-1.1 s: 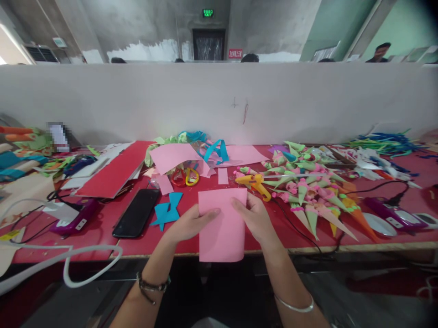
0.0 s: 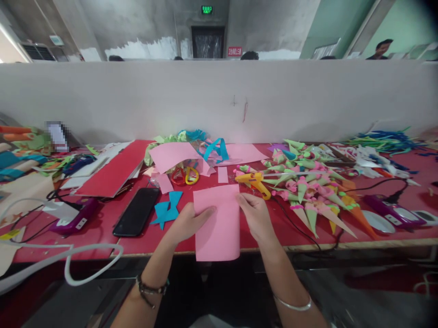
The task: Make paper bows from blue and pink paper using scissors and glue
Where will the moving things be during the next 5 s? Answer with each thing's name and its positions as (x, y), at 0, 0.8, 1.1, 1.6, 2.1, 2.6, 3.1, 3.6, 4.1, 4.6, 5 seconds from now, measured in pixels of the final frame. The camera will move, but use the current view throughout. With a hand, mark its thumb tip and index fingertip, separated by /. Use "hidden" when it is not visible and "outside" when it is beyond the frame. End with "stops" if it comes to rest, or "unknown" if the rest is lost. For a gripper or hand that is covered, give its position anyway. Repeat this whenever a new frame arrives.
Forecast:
pink paper sheet: (218, 223) (220, 233) (197, 223) (222, 223) (200, 212) (206, 219) (216, 218) (220, 223) (220, 207) (212, 208) (214, 220)
left hand: (215, 209)/(218, 206) (207, 207)/(196, 220) (183, 203)/(173, 217) (208, 206)/(203, 216) (181, 200)/(180, 207) (190, 203)/(194, 206) (207, 202)/(210, 199) (192, 199)/(191, 205) (195, 207)/(202, 203) (215, 221)/(210, 205) (218, 223)/(216, 215)
right hand: (236, 195)/(238, 208) (221, 213)/(222, 224) (245, 202)/(242, 210) (218, 205)/(217, 211) (258, 195)/(253, 198) (227, 199)/(223, 197) (221, 203)/(222, 209) (231, 204)/(233, 213) (241, 193)/(240, 202) (209, 232)/(212, 206) (212, 235)/(214, 214)

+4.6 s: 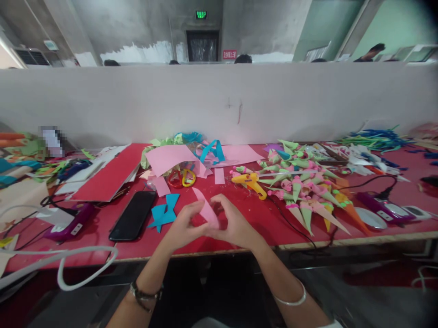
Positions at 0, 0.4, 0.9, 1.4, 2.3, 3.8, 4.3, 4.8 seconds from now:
pink paper sheet: (207, 210) (209, 221) (211, 223) (214, 214) (213, 216) (211, 225) (219, 206) (220, 209)
left hand: (210, 222)/(206, 207) (213, 225)/(211, 217) (210, 221)/(211, 215) (190, 203)/(193, 199) (197, 186)/(196, 197) (193, 186)/(192, 201) (188, 192)/(188, 185) (184, 194)/(188, 198)
right hand: (204, 234)/(207, 207) (206, 237)/(208, 216) (208, 235)/(206, 213) (230, 199)/(222, 198) (231, 195)/(231, 207) (231, 197)/(234, 210) (246, 191)/(243, 202) (241, 200)/(238, 209)

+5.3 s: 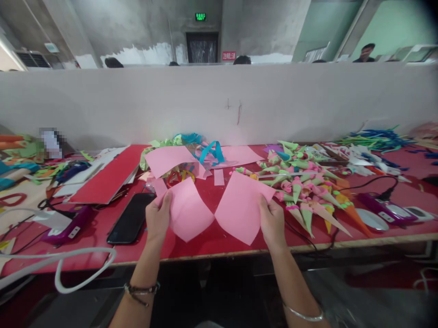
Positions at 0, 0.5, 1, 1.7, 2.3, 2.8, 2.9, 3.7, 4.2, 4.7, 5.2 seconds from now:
pink paper sheet: (242, 207) (268, 198) (239, 218) (235, 219) (234, 219) (233, 220) (233, 219) (232, 220) (232, 219) (233, 219) (234, 215)
pink paper half-sheet: (189, 210) (185, 208) (195, 190) stops
left hand: (171, 194)/(174, 198) (166, 198)/(168, 195) (189, 206)/(177, 190) (225, 241)/(229, 210) (229, 235)/(227, 206) (229, 236)/(227, 207) (229, 236)/(227, 207) (228, 238)/(227, 209) (226, 242)/(229, 215) (223, 246)/(230, 217) (221, 249)/(229, 217)
right hand: (259, 197)/(252, 201) (286, 203)/(280, 200) (253, 239)/(235, 233) (244, 218)/(239, 222) (232, 213)/(235, 220) (230, 211)/(232, 217) (230, 211)/(232, 217) (230, 212)/(232, 216) (231, 212)/(234, 217) (232, 212)/(234, 216) (233, 253)/(222, 241)

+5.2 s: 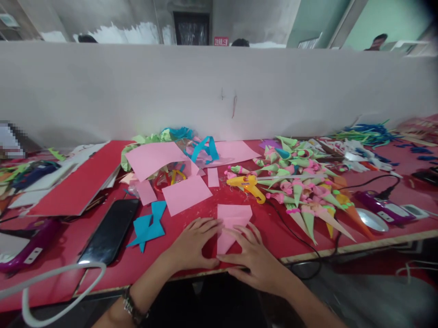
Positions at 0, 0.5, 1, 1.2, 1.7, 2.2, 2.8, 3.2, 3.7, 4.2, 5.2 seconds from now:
pink paper sheet: (231, 224) (231, 227) (232, 228) (231, 228) (232, 220) (238, 238) (231, 237) (232, 228) (233, 231) (232, 227) (230, 225)
left hand: (217, 266)/(225, 227) (217, 265)/(225, 226) (218, 266)/(225, 226) (217, 269)/(224, 225) (227, 248)/(234, 222) (220, 228)/(226, 223) (216, 249)/(221, 244) (222, 245)/(218, 243) (219, 247)/(220, 246) (219, 240)/(207, 247) (213, 251)/(228, 243)
right hand: (232, 272)/(219, 257) (250, 244)/(243, 237) (263, 229)/(255, 219) (255, 230)/(244, 216) (243, 228)/(235, 217) (250, 248)/(240, 222) (247, 246)/(235, 241) (238, 239)/(240, 241) (243, 243)/(236, 242) (235, 236)/(239, 234) (234, 231)/(241, 233)

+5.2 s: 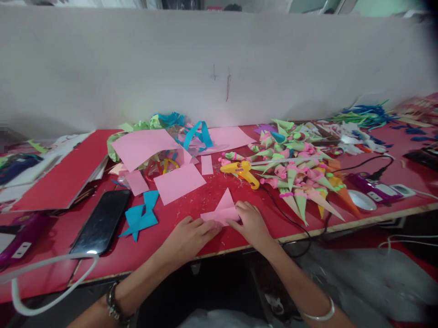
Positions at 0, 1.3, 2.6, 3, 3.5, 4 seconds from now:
left hand: (206, 236)/(221, 228) (187, 243)/(207, 232) (214, 223)/(217, 207) (219, 225)/(218, 207) (217, 210)/(219, 197) (217, 211)/(220, 198)
right hand: (227, 217)/(234, 218) (260, 232)/(238, 225) (230, 203)/(224, 213) (227, 197)/(224, 202) (232, 198)/(228, 194) (230, 192)/(226, 188)

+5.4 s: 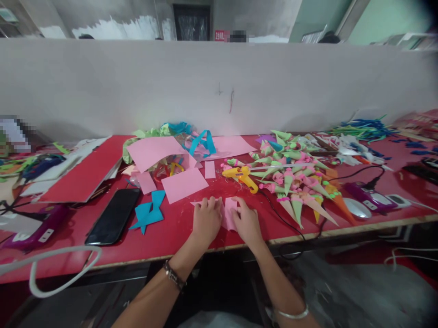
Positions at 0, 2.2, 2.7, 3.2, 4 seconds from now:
pink paper sheet: (228, 211) (212, 208) (213, 220) (219, 226) (218, 216)
left hand: (218, 211)/(221, 197) (176, 133)/(176, 127) (200, 238)/(214, 214) (199, 235)/(206, 229) (207, 224)/(206, 227)
right hand: (234, 209)/(232, 200) (224, 217)/(222, 193) (228, 216)/(218, 221) (236, 227)/(227, 229) (229, 215)/(232, 222)

